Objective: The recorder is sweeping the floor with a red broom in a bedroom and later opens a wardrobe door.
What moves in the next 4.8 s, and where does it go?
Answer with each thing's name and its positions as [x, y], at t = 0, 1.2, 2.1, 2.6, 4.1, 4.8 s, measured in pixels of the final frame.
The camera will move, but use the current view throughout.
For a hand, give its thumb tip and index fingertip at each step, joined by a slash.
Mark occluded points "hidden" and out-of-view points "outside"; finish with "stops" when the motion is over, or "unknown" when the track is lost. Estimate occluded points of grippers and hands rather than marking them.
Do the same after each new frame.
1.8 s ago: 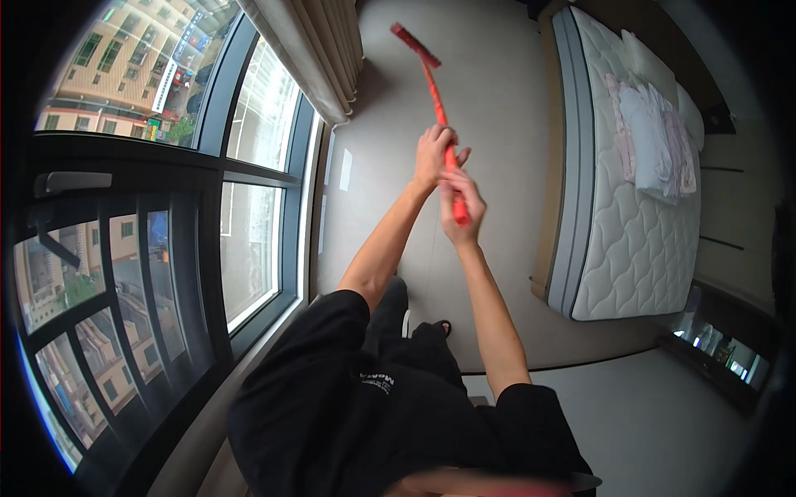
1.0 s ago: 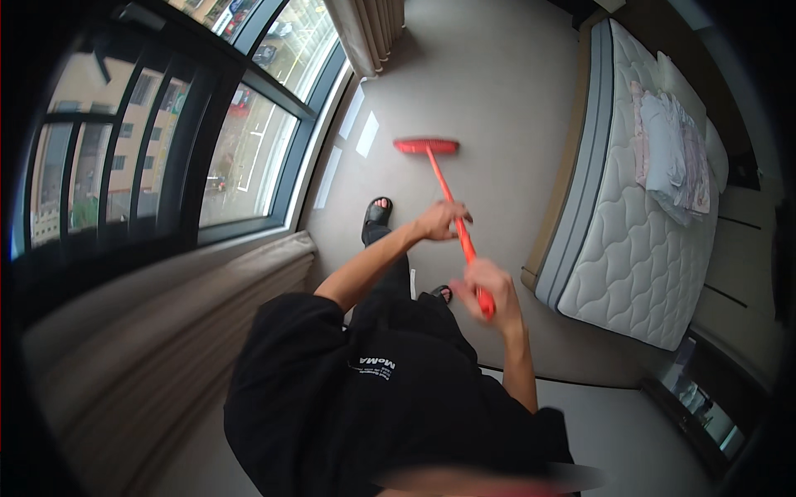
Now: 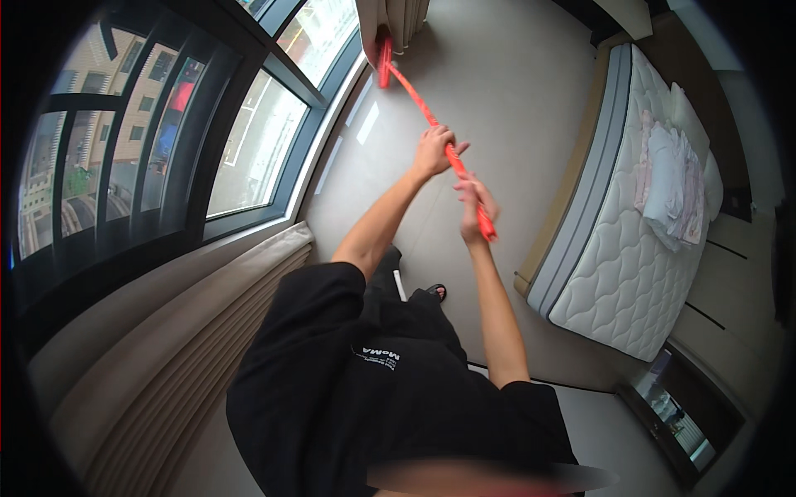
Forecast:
red broom: [419, 102] [547, 352] [541, 304] [519, 364] [521, 380] [437, 247]
left hand: [464, 151]/[450, 148] [544, 361]/[546, 358] [504, 342]/[525, 332] [519, 390]/[518, 387] [542, 381]/[545, 373] [500, 250]/[484, 256]
right hand: [470, 188]/[458, 191] [585, 419]/[570, 418] [529, 372]/[525, 372] [561, 436]/[546, 444] [580, 406]/[571, 417] [507, 295]/[499, 302]

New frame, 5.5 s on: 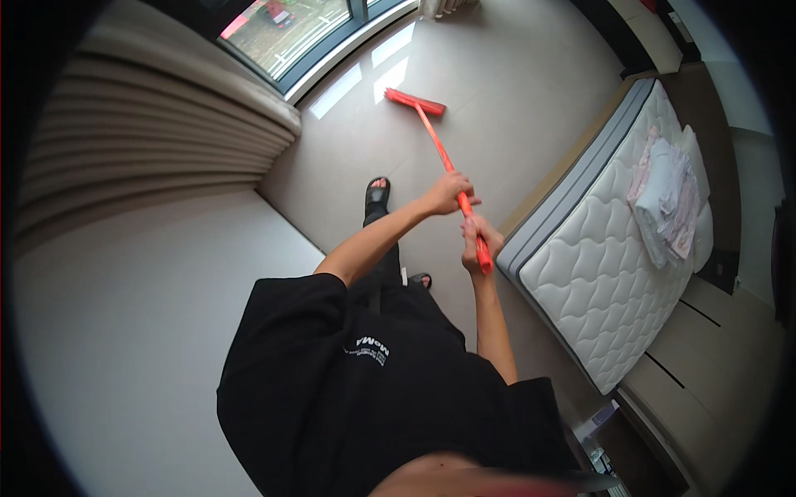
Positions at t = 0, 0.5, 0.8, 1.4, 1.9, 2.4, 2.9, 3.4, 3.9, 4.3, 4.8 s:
red broom: [440, 149] [466, 255] [473, 94] [400, 62] [469, 206] [483, 205] [529, 346] [370, 240] [328, 186] [438, 310] [378, 307]
left hand: [478, 202]/[468, 197] [488, 287]/[487, 284] [485, 151]/[491, 152] [414, 106]/[420, 97] [454, 218]/[456, 209] [460, 208]/[460, 202] [514, 341]/[506, 331] [419, 241]/[412, 232] [367, 201]/[361, 182] [461, 297]/[454, 287] [406, 275]/[391, 267]
right hand: [471, 221]/[468, 226] [544, 347]/[535, 353] [503, 187]/[505, 195] [426, 102]/[421, 105] [502, 228]/[496, 243] [484, 274]/[486, 286] [565, 373]/[564, 384] [460, 325]/[455, 328] [352, 225]/[359, 226] [500, 385]/[509, 383] [471, 392]/[476, 389]

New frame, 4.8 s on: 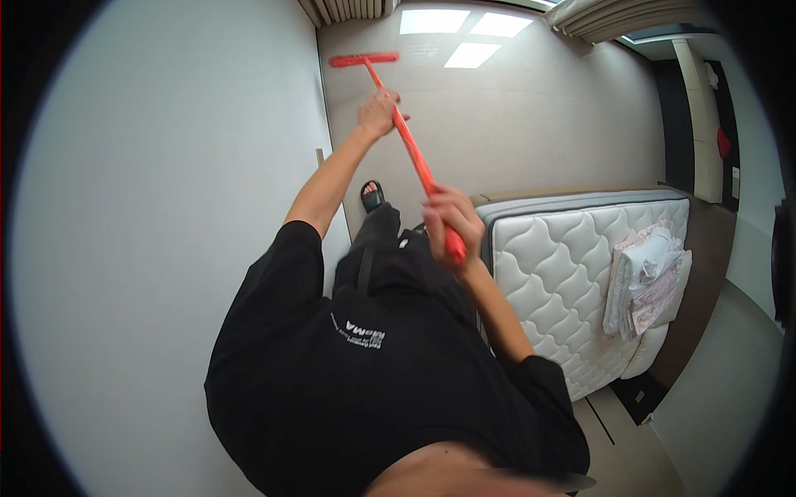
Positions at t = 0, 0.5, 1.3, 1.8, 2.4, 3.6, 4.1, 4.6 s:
red broom: [382, 88] [371, 89] [494, 353] [481, 288] [466, 338] [420, 324] [437, 368] [453, 447]
left hand: [409, 120]/[401, 106] [390, 121]/[389, 110] [492, 334]/[486, 327] [461, 282]/[460, 274] [445, 327]/[452, 317] [411, 309]/[411, 295] [427, 351]/[430, 341] [452, 439]/[449, 431]
right hand: [429, 209]/[434, 212] [387, 143]/[394, 149] [492, 396]/[497, 397] [451, 346]/[451, 354] [443, 395]/[445, 398] [413, 381]/[420, 384] [431, 421]/[436, 421] [452, 482]/[459, 483]

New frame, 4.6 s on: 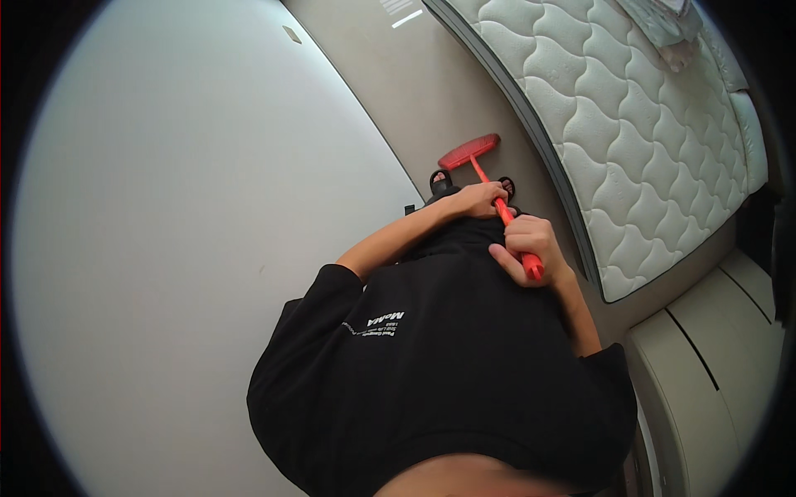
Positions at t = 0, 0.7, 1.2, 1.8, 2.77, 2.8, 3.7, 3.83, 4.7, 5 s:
red broom: [485, 179] [443, 155] [563, 270] [539, 281] [574, 344] [573, 346] [478, 246] [494, 256] [591, 398] [578, 396]
left hand: [510, 214]/[501, 204] [466, 164]/[461, 156] [566, 282]/[563, 267] [557, 288]/[547, 276] [593, 337]/[582, 326] [592, 337]/[582, 326] [491, 251]/[483, 234] [502, 263]/[495, 246] [579, 387]/[580, 380] [570, 381]/[568, 377]
right hand: [497, 249]/[519, 257] [444, 232]/[461, 240] [566, 351]/[571, 358] [550, 380]/[567, 383] [595, 403]/[606, 407] [594, 407]/[606, 409] [503, 319]/[508, 320] [516, 334]/[520, 335] [581, 445]/[586, 445] [574, 449]/[578, 448]

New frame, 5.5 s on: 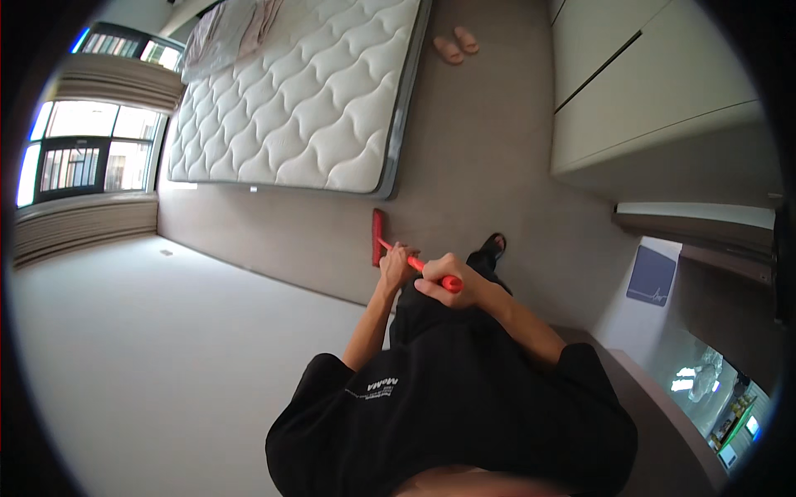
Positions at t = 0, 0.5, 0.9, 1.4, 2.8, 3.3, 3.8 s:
red broom: [391, 248] [603, 192] [641, 146] [567, 8] outside outside outside
left hand: [416, 261]/[417, 253] [513, 232]/[504, 215] [519, 222]/[509, 215] [524, 123]/[516, 125] [496, 11]/[496, 22] [477, 26]/[478, 36] [460, 21]/[458, 34]
right hand: [417, 286]/[435, 291] [635, 191]/[627, 215] [664, 152]/[657, 176] [619, 4]/[614, 19] outside outside outside

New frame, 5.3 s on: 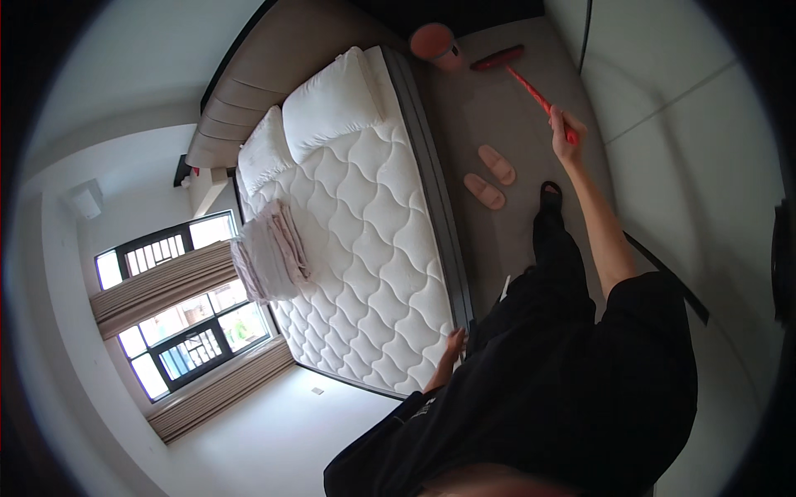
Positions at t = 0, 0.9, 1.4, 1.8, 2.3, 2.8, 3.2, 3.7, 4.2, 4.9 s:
red broom: [532, 91] [534, 261] [510, 138] [480, 133] [458, 148] [539, 200] [561, 355] [543, 389] [535, 343] [526, 470]
left hand: [463, 323]/[463, 326] [549, 232]/[568, 243] [510, 145]/[519, 151] [474, 139]/[481, 145] [473, 158]/[478, 162] [547, 208]/[547, 216] [563, 347]/[555, 344] [550, 372]/[544, 369] [537, 322]/[535, 320] [522, 460]/[518, 453]
right hand: [554, 107]/[553, 120] [518, 373]/[539, 364] [538, 226]/[560, 218] [470, 209]/[495, 203] [443, 210]/[458, 221] [508, 277]/[509, 286] [523, 425]/[517, 428] [507, 471]/[505, 470] [517, 413]/[512, 421] outside

